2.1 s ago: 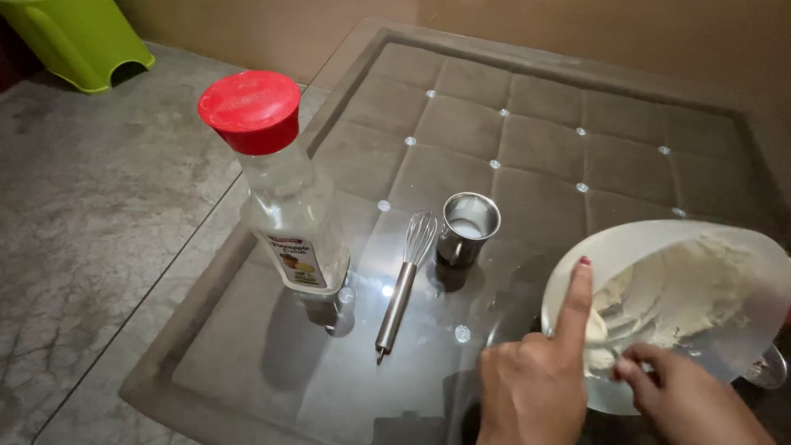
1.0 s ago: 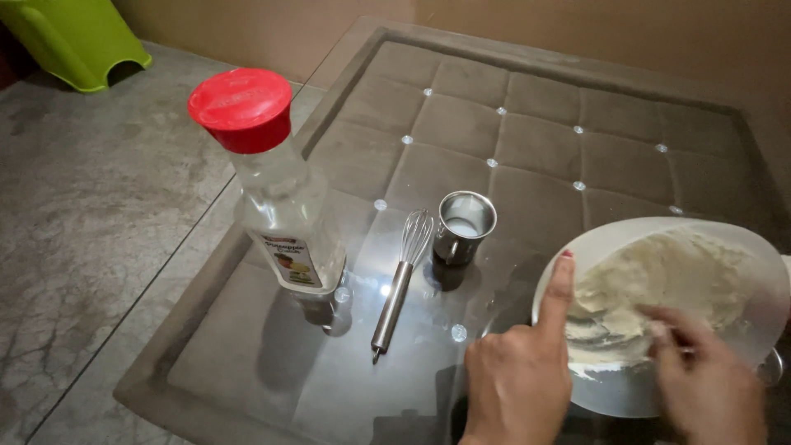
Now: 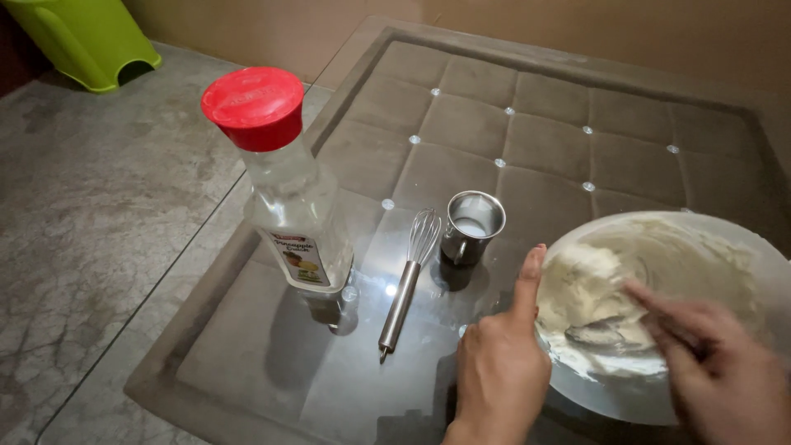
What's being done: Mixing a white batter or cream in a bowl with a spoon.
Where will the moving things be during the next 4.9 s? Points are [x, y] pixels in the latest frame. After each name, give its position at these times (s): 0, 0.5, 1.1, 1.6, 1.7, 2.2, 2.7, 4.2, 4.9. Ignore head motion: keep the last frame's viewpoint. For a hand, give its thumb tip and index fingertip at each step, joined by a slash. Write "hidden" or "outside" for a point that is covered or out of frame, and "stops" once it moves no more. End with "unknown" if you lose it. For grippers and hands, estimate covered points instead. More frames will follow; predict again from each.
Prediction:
translucent white mixing bowl: [664, 311] [664, 312] [668, 311] [669, 311] [676, 318] [678, 322] [675, 319] [642, 296] [659, 312]
metal spoon: [614, 277] [608, 329] [597, 308] [614, 328] [645, 316] [706, 279] [638, 331] [648, 328] [690, 300]
left hand: [526, 332]/[532, 244] [529, 334]/[524, 249] [542, 331]/[538, 245] [543, 333]/[539, 248] [542, 333]/[546, 250] [550, 335]/[550, 255] [544, 331]/[547, 252] [552, 334]/[516, 266] [560, 338]/[537, 261]
right hand: [651, 331]/[635, 296] [642, 367]/[620, 337] [632, 351]/[616, 316] [652, 362]/[637, 336] [683, 350]/[663, 329] [724, 329]/[704, 297] [690, 369]/[663, 342] [694, 360]/[670, 326] [735, 355]/[715, 304]

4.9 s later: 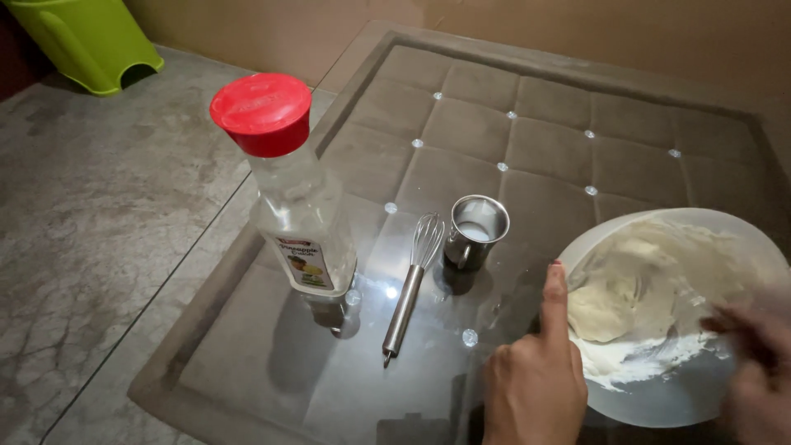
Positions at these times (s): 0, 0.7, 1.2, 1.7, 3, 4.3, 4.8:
translucent white mixing bowl: [670, 315] [681, 322] [657, 304] [659, 306] [651, 302] [661, 307] [645, 301]
metal spoon: [698, 303] [710, 290] [650, 354] [675, 291] [624, 358] [696, 327] [612, 344]
left hand: [569, 340]/[545, 263] [560, 338]/[549, 259] [570, 337]/[560, 257] [562, 340]/[533, 265] [575, 345]/[555, 262] [556, 333]/[529, 259] [576, 344]/[546, 260]
right hand: [744, 359]/[724, 307] [742, 383]/[697, 343] [687, 385]/[674, 363] [705, 331]/[700, 304] [650, 374]/[631, 354] [735, 386]/[714, 334] [632, 365]/[624, 347]

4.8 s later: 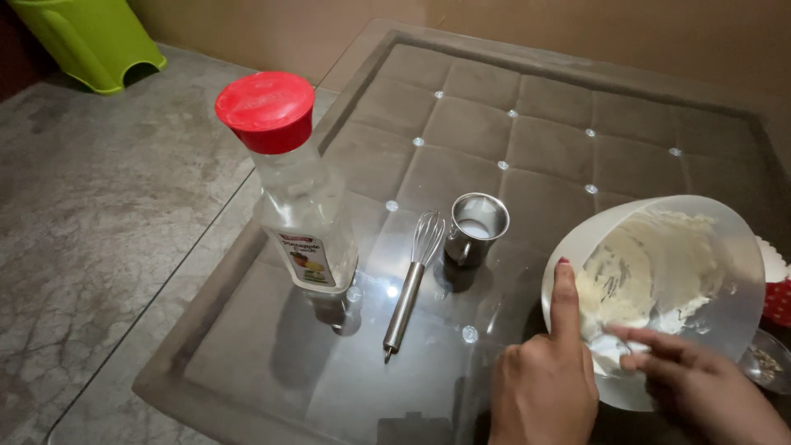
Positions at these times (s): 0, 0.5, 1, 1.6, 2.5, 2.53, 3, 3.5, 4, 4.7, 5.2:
translucent white mixing bowl: [654, 299] [661, 302] [667, 304] [667, 304] [659, 299] [659, 298] [656, 291] [640, 298] [648, 304] [646, 301] [637, 297]
metal spoon: [618, 342] [673, 320] [679, 316] [622, 324] [646, 315] [647, 315] [661, 313] [675, 314] [685, 330] [689, 323] [685, 317]
left hand: [584, 341]/[554, 258] [561, 330]/[528, 258] [557, 330]/[533, 253] [574, 338]/[546, 259] [548, 322]/[521, 256] [553, 321]/[525, 254] [563, 326]/[532, 252] [560, 306]/[527, 262] [565, 302]/[530, 250] [577, 284]/[535, 237] [585, 290]/[563, 235]
right hand: [639, 364]/[630, 346] [733, 376]/[700, 319] [742, 378]/[703, 323] [653, 349]/[635, 330] [682, 334]/[684, 325] [684, 329]/[685, 322] [738, 307]/[705, 318] [764, 303]/[721, 323] [750, 303]/[723, 328] [734, 311]/[755, 313] [698, 309]/[746, 292]

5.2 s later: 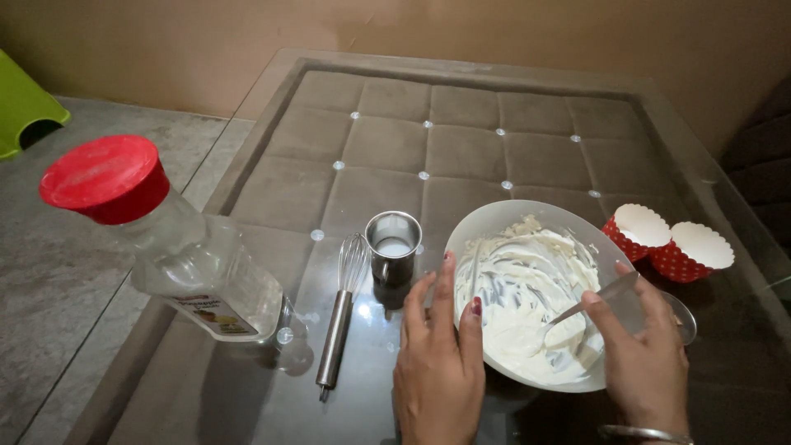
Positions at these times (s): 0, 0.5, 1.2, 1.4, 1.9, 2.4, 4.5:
translucent white mixing bowl: [544, 295] [544, 295] [544, 295] [544, 295] [544, 295] [544, 295] [568, 311]
metal spoon: [583, 305] [583, 305] [583, 305] [583, 305] [583, 305] [583, 305] [584, 278]
left hand: [472, 308]/[447, 256] [472, 308]/[448, 260] [470, 316]/[449, 270] [474, 318]/[447, 267] [470, 332]/[446, 281] [475, 331]/[395, 273] [477, 367]/[440, 294]
right hand: [584, 298]/[623, 273] [590, 301]/[613, 278] [591, 309]/[607, 282] [591, 309]/[607, 281] [588, 314]/[605, 287] [592, 310]/[609, 284] [639, 283]/[620, 280]

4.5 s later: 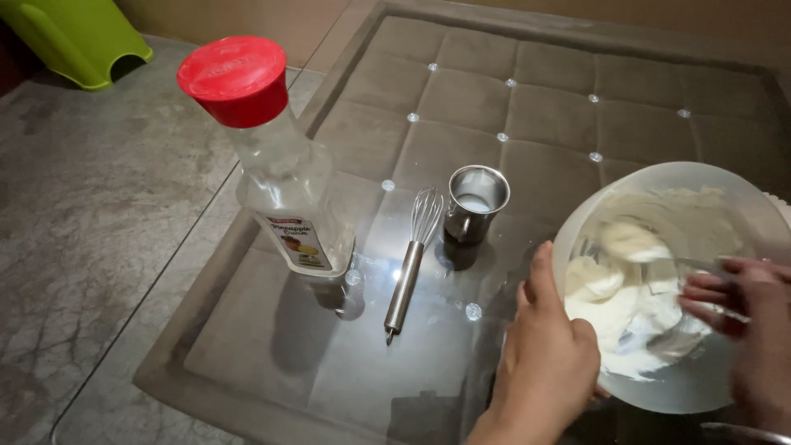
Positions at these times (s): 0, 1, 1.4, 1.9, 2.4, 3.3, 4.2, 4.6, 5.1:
translucent white mixing bowl: [674, 284] [665, 272] [673, 279] [654, 271] [654, 273] [662, 279] [661, 278] [667, 275] [666, 269]
metal spoon: [680, 260] [671, 303] [698, 268] [626, 301] [642, 282] [655, 284] [682, 271] [669, 270] [700, 274]
left hand: [572, 322]/[535, 244] [564, 312]/[529, 232] [562, 306]/[540, 227] [574, 313]/[543, 226] [581, 321]/[547, 227] [580, 329]/[555, 230] [579, 328]/[557, 228] [581, 326]/[559, 225] [579, 321]/[563, 223]
right hand: [756, 271]/[726, 267] [722, 281]/[705, 288] [737, 296]/[728, 276] [657, 324]/[647, 310] [665, 304]/[660, 290] [680, 307]/[665, 290] [685, 308]/[671, 289] [679, 315]/[665, 296] [717, 308]/[709, 292]

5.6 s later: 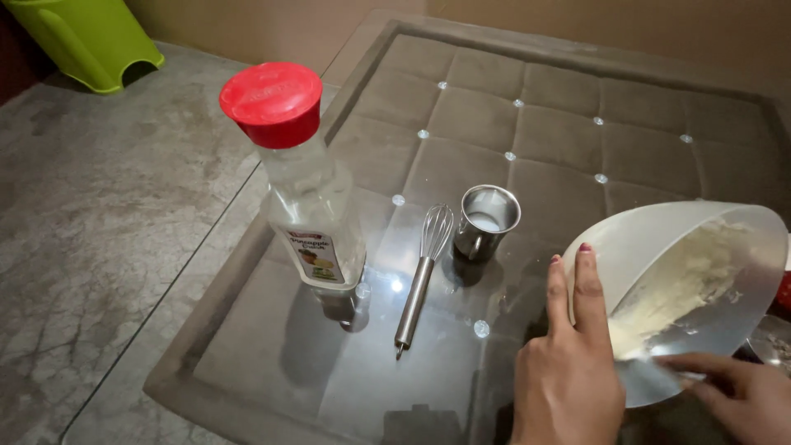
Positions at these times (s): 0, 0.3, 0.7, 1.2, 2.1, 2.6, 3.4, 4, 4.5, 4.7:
translucent white mixing bowl: [674, 297] [669, 291] [674, 294] [677, 299] [666, 290] [667, 293] [654, 291] [667, 291] stops
metal spoon: [661, 363] [687, 323] [666, 341] [644, 356] [709, 292] [720, 267] [661, 345] [736, 260] [628, 335] [674, 290]
left hand: [592, 345]/[572, 247] [589, 345]/[571, 245] [595, 348]/[578, 247] [595, 348]/[576, 251] [590, 340]/[577, 245] [597, 338]/[579, 251] [596, 334]/[578, 246] [595, 333]/[581, 248] [613, 344]/[577, 248] [597, 337]/[583, 251]
right hand: [693, 361]/[683, 341] [711, 330]/[703, 307] [699, 340]/[694, 318] [672, 368]/[661, 353] [740, 350]/[729, 313] [719, 319]/[708, 288] [707, 370]/[689, 328] [739, 320]/[731, 288] [646, 349]/[635, 330] [678, 314]/[666, 292]

